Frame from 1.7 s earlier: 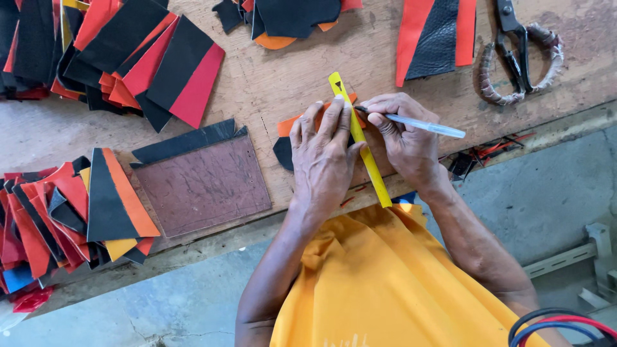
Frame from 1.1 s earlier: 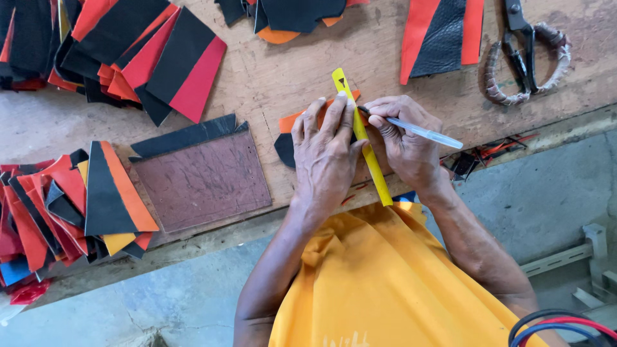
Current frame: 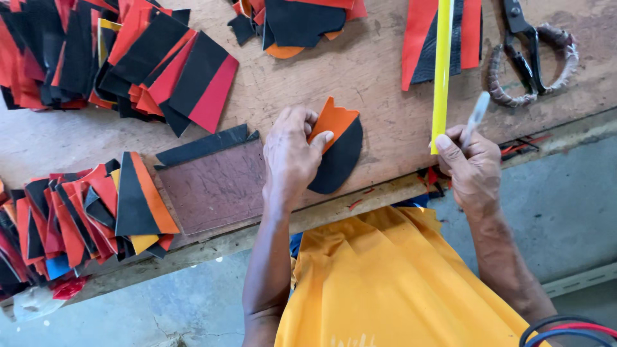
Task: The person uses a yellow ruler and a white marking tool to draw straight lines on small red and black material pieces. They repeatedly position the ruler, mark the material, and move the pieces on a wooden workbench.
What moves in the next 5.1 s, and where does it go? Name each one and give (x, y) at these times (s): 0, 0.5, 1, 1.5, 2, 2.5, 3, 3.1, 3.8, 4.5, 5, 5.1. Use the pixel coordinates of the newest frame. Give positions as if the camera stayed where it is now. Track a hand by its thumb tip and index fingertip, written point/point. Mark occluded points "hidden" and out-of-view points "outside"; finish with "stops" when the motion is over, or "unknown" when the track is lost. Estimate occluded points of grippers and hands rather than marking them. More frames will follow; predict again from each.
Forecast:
yellow ruler: (443, 69) (443, 66) (441, 67) (423, 93) (380, 128) (365, 144) stops
white marking pen: (473, 123) (487, 134) (488, 130) (460, 153) (422, 186) (403, 190) (397, 190) (399, 190) (405, 187) (403, 188) (401, 185) (444, 178)
rounded orange and black leather piece: (335, 146) (341, 148) (334, 125) (329, 129) (338, 124) (335, 126) stops
left hand: (328, 136)/(314, 119) (321, 124)/(319, 121) (313, 147)/(311, 138) (317, 170)/(316, 162) (340, 138)/(326, 108) (352, 137)/(345, 108) (354, 137)/(355, 107) (354, 137)/(355, 108) (357, 138)/(355, 107) (357, 137)/(355, 107) (367, 142)/(352, 106) (367, 143)/(351, 106)
right hand: (441, 139)/(439, 145) (442, 138)/(439, 147) (441, 137)/(437, 147) (433, 164)/(427, 174) (405, 196)/(400, 201) (389, 200)/(386, 207) (384, 201)/(380, 206) (384, 201)/(380, 207) (388, 197)/(387, 205) (387, 198)/(386, 206) (391, 195)/(388, 204) (415, 188)/(405, 188)

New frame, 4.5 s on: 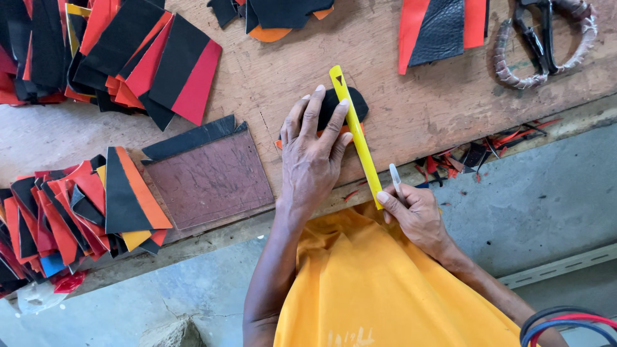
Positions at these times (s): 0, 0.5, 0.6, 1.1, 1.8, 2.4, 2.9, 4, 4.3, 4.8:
white marking pen: (397, 185) (395, 183) (439, 178) (419, 110) (392, 113) (402, 154) (411, 107) (377, 72) (347, 30) (386, 175)
left hand: (349, 136)/(346, 104) (359, 141)/(343, 103) (359, 142)/(342, 102) (354, 143)/(337, 98) (350, 146)/(333, 98) (350, 146)/(333, 98) (352, 147)/(334, 99) (348, 145)/(333, 96) (350, 143)/(333, 96) (340, 143)/(301, 103)
right hand: (381, 196)/(380, 203) (385, 194)/(382, 202) (409, 188)/(399, 187) (376, 132)/(382, 127) (354, 100)/(360, 96) (367, 140)/(372, 135) (374, 130)/(380, 123) (353, 106)/(360, 99) (331, 55)/(341, 53) (382, 199)/(399, 202)

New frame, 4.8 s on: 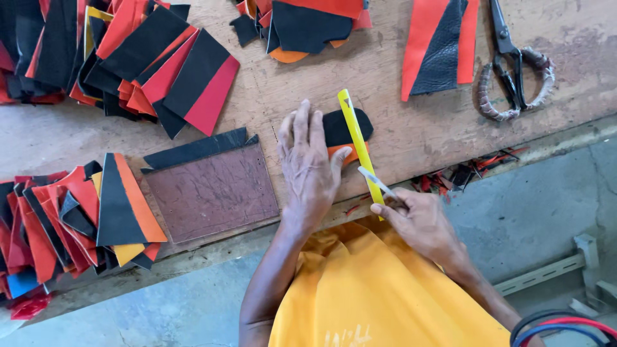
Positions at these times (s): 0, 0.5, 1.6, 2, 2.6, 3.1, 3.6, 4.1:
yellow ruler: (362, 154) (414, 109) (414, 102) (443, 94) (514, 94) (509, 95) (513, 98) (522, 101)
white marking pen: (382, 187) (417, 134) (427, 135) (446, 139) (482, 146) (475, 147) (477, 152) (474, 157)
rounded orange and black leather piece: (333, 138) (339, 127) (335, 108) (333, 114) (450, 64) (458, 59) (471, 44) (466, 48)
left hand: (346, 154)/(316, 114) (313, 126)/(320, 103) (308, 132)/(313, 97) (313, 133)/(310, 96) (399, 97)/(376, 40) (446, 102)/(445, 52) (475, 113)/(487, 62) (348, 36)/outside
right hand: (378, 209)/(393, 212) (412, 157)/(411, 170) (413, 157)/(415, 163) (422, 158)/(418, 162) (456, 150)/(450, 146) (453, 147)/(447, 145) (456, 150)/(454, 147) (456, 152)/(451, 147)

